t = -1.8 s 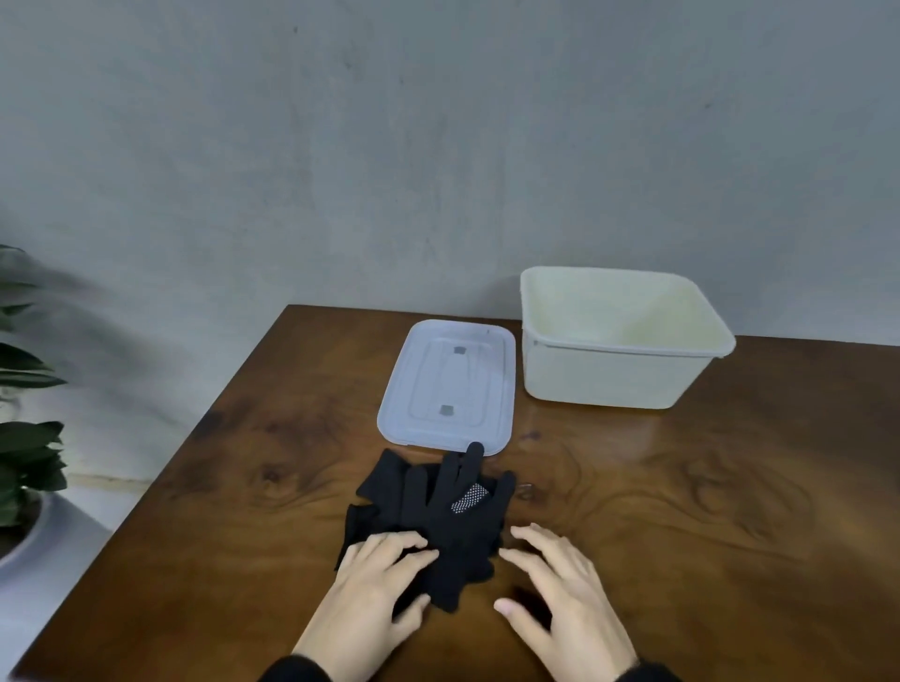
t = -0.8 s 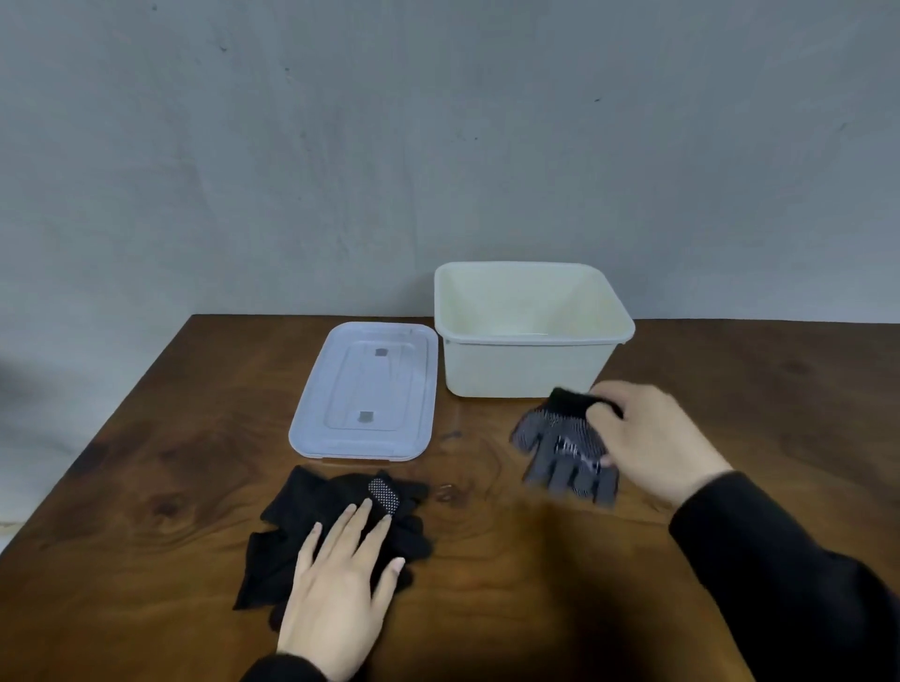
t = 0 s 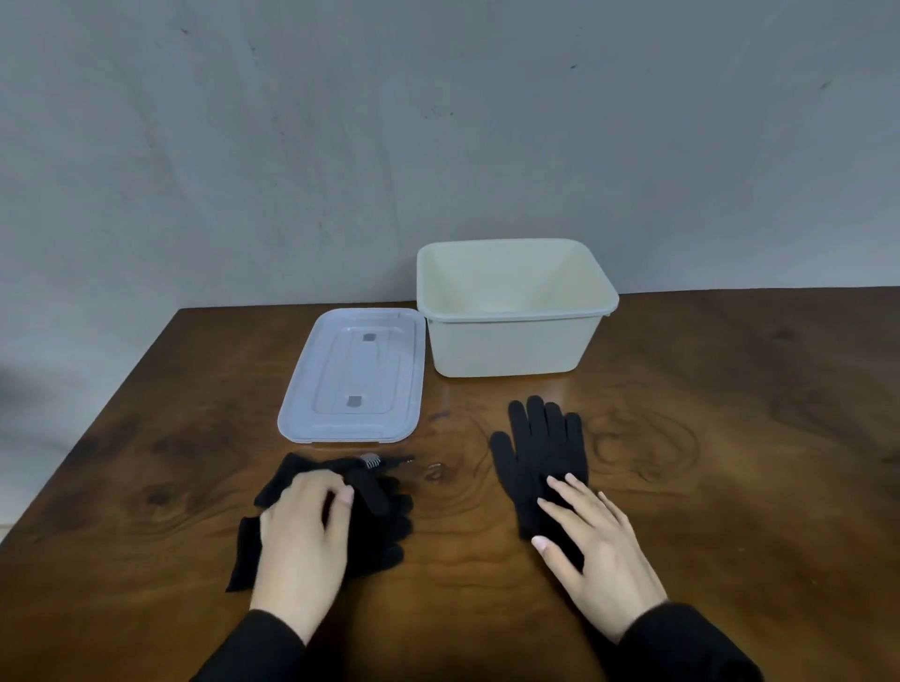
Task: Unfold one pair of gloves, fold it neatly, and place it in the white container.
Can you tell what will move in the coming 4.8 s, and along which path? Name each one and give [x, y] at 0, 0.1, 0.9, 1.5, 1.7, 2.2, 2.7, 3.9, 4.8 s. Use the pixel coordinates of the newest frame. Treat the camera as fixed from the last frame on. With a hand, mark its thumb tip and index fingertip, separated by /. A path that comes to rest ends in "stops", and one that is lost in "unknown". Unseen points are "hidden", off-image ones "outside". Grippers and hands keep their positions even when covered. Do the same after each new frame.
black dotted glove: [352, 481] [346, 453] [389, 500] [468, 450] [488, 481] [555, 506] [546, 344] [549, 466] [549, 456]
left hand: [346, 495]/[353, 499] [317, 451]/[328, 460] [368, 452]/[395, 449] [389, 451]/[383, 412] [454, 432]/[429, 466] [463, 485]/[493, 481] [466, 514]/[467, 508] [488, 514]/[520, 477] [532, 490]/[531, 458]
right hand: [542, 533]/[538, 495] [547, 529]/[545, 494] [429, 434]/[452, 389] [474, 435]/[445, 383] [481, 412]/[468, 370] [552, 447]/[555, 472] [576, 364]/[559, 354] [575, 540]/[560, 509] [571, 498]/[570, 473]

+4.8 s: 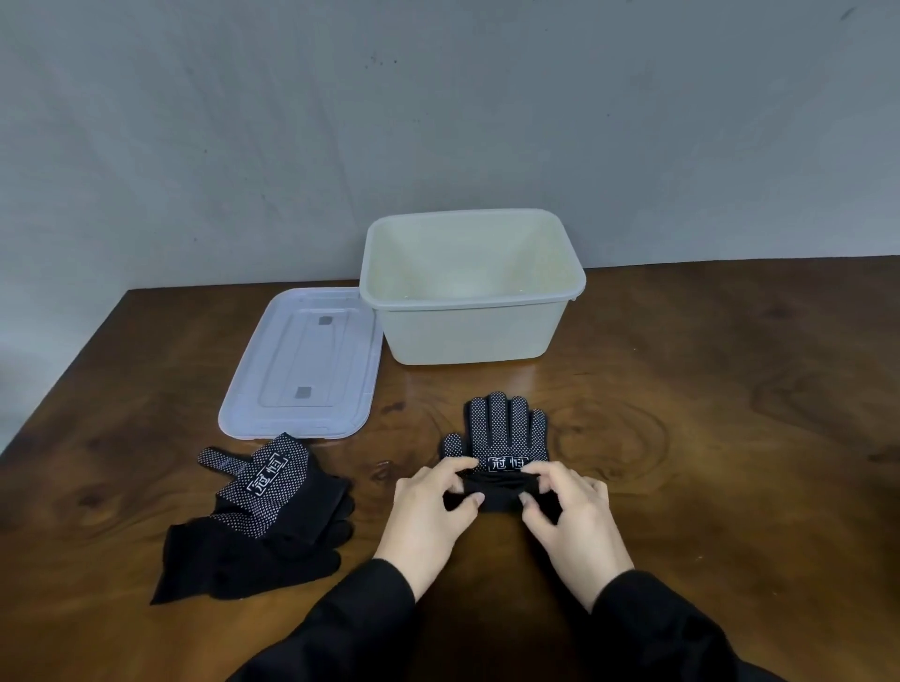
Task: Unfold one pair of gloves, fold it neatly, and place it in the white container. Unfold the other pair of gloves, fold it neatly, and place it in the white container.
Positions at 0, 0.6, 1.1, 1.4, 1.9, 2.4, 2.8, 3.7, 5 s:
black dotted glove: [501, 456] [503, 452] [506, 466] [506, 469] [509, 466] [507, 485] [503, 476] [469, 272] hidden
left hand: [480, 492]/[482, 458] [474, 519]/[482, 489] [483, 516]/[490, 508] [486, 467]/[492, 450] [478, 496]/[485, 465] [491, 504]/[499, 488] [484, 456]/[476, 454] [416, 408]/[422, 414] [330, 467]/[310, 466]
right hand: [522, 500]/[522, 475] [523, 515]/[514, 480] [522, 514]/[510, 506] [526, 480]/[519, 465] [523, 519]/[516, 482] [526, 507]/[513, 497] [516, 467]/[500, 435] [496, 273]/[480, 261] [375, 410]/[397, 440]

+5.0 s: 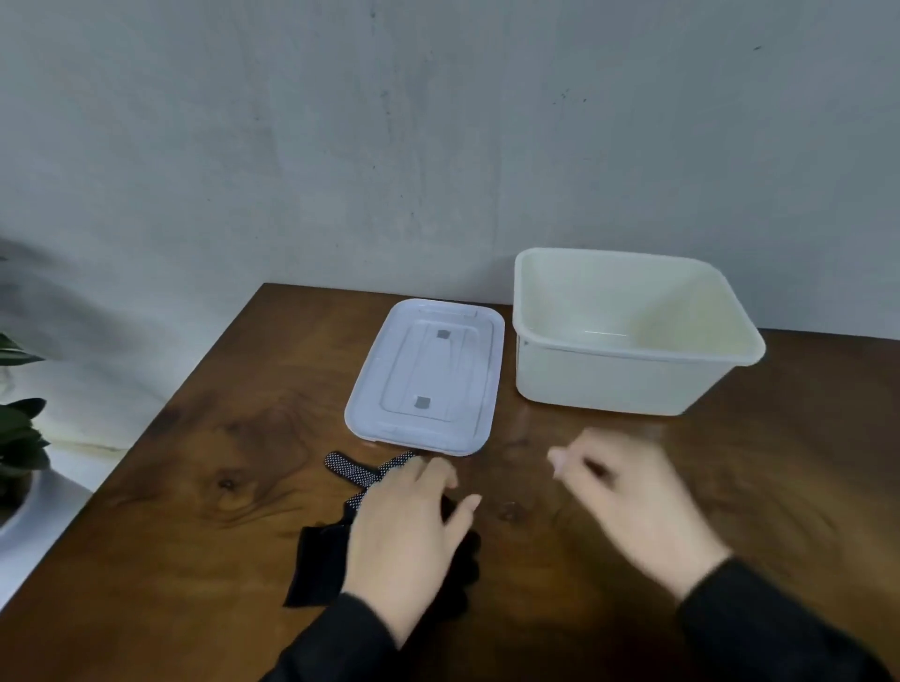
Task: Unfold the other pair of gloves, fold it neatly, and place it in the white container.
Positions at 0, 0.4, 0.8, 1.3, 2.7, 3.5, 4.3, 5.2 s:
black dotted glove: [373, 475] [404, 486] [484, 489] [610, 560] [638, 680] [638, 680] [638, 680] hidden
black dotted glove: [326, 562] [326, 562] [326, 562] [412, 535] [524, 551] [579, 513] [573, 522] [585, 538]
left hand: [478, 503]/[456, 497] [407, 545]/[401, 552] [452, 519]/[462, 538] [402, 556]/[401, 530] [561, 528]/[591, 478] [586, 603]/[594, 593] [566, 519]/[555, 479] [626, 491]/[613, 488]
right hand: [551, 457]/[571, 494] [515, 590]/[505, 596] [484, 539]/[483, 508] [636, 508]/[631, 532] [561, 530]/[550, 509] [635, 624]/[615, 585] [618, 644]/[608, 610] [620, 672]/[612, 618]

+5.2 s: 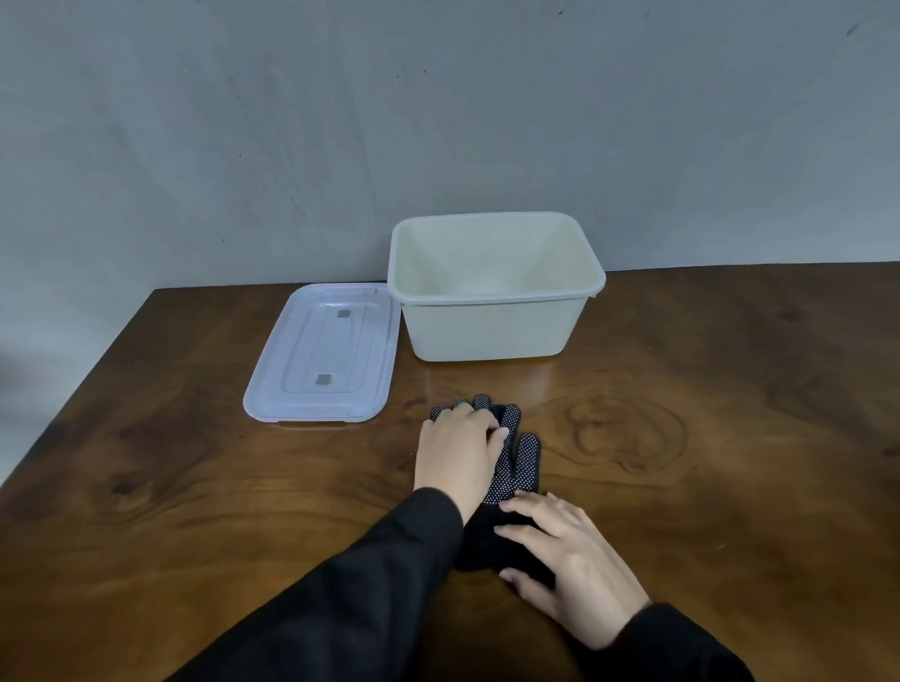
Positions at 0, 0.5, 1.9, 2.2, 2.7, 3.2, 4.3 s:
black dotted glove: [503, 481] [515, 473] [487, 469] [486, 466] [483, 467] [480, 463] [479, 455]
left hand: [504, 422]/[497, 423] [501, 418]/[490, 430] [469, 513]/[467, 503] [465, 504]/[460, 474] [472, 544]/[470, 495] [466, 499]/[471, 487] [467, 482]/[469, 465]
right hand: [502, 572]/[496, 531] [505, 574]/[498, 531] [518, 524]/[511, 511] [515, 509]/[514, 484] [528, 534]/[508, 500] [512, 498]/[501, 490] [503, 481]/[493, 460]

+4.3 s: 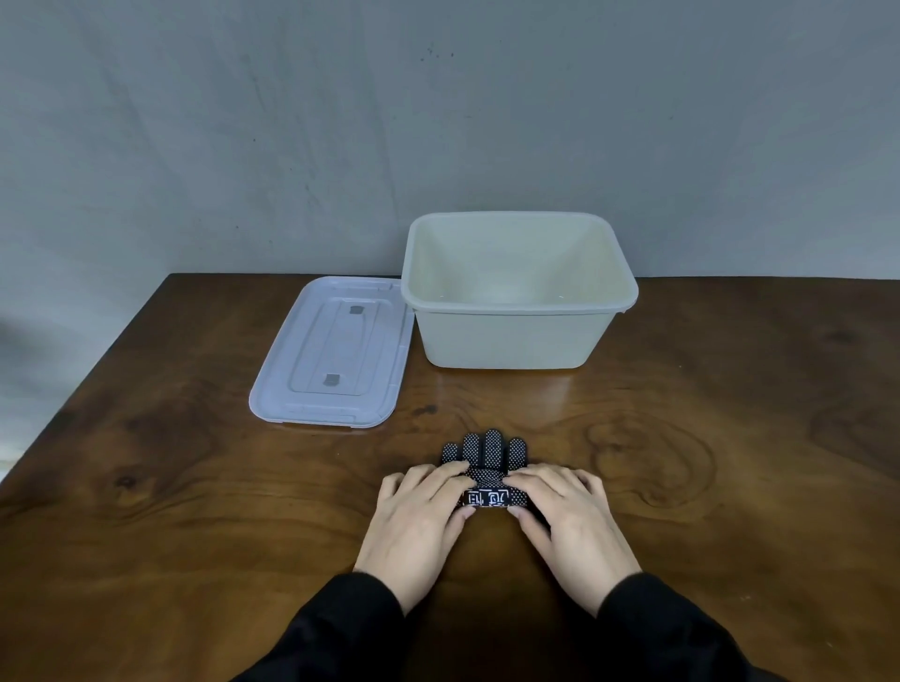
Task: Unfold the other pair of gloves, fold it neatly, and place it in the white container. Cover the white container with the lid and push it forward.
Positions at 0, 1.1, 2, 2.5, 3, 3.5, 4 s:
black dotted glove: [487, 475] [511, 410] hidden hidden hidden hidden hidden
pale plastic lid: [337, 350] [337, 350] [334, 349] [300, 295] [430, 277] [513, 340] [514, 352]
white plastic container: [515, 290] [515, 290] [515, 290] [516, 319] [512, 436] stops
left hand: [472, 505]/[475, 484] [386, 424]/[376, 407] [365, 455]/[364, 434] [256, 355]/[250, 337] [196, 190]/[224, 210] [412, 288]/[416, 280] [402, 350]/[381, 306]
right hand: [511, 507]/[501, 482] [530, 414]/[500, 398] [532, 296]/[531, 295] [547, 363]/[566, 377] [659, 270]/[652, 221] [642, 347]/[647, 320] [629, 351]/[639, 318]

